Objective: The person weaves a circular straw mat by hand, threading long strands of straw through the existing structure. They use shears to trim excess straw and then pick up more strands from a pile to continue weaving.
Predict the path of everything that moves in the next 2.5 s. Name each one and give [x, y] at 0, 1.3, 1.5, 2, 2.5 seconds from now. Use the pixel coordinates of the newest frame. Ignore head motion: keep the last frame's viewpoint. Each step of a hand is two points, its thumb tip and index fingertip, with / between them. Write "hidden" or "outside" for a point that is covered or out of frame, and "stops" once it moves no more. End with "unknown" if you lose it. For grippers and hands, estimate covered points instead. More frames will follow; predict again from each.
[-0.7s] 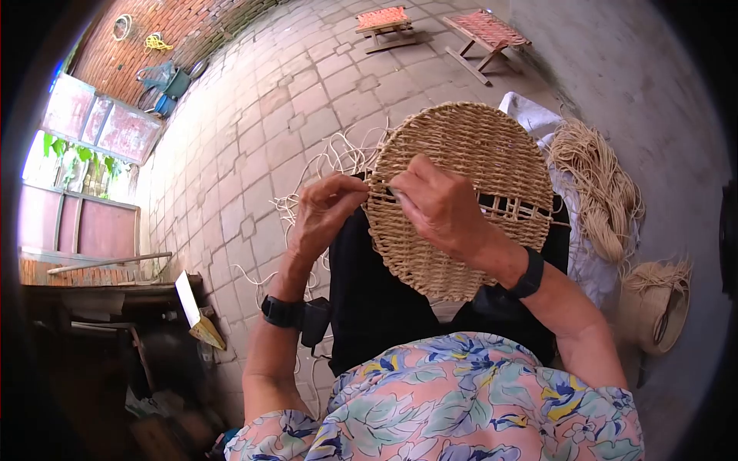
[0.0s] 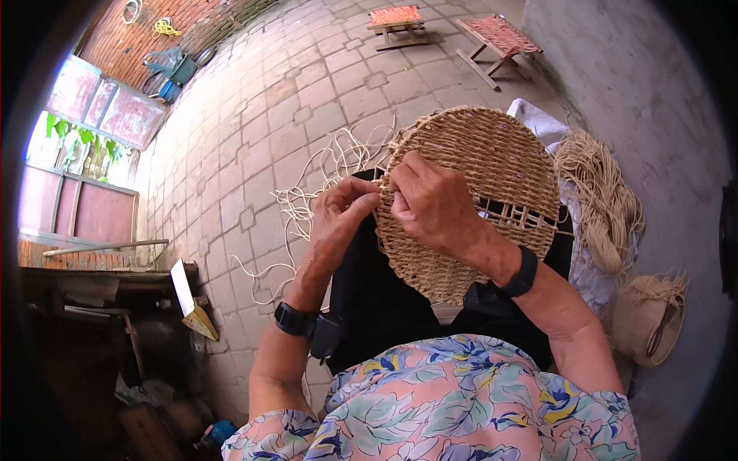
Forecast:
straw weaving strand: [384, 190] [375, 187] [381, 183] [401, 201] [414, 214]
left hand: [374, 198]/[377, 196] [378, 200]/[381, 201] [380, 197]/[382, 196] [376, 190]/[377, 191] [342, 188]/[355, 185]
right hand: [403, 197]/[402, 185] [379, 188]/[387, 187] [391, 182]/[397, 181] [419, 211]/[426, 205] [440, 226]/[446, 223]

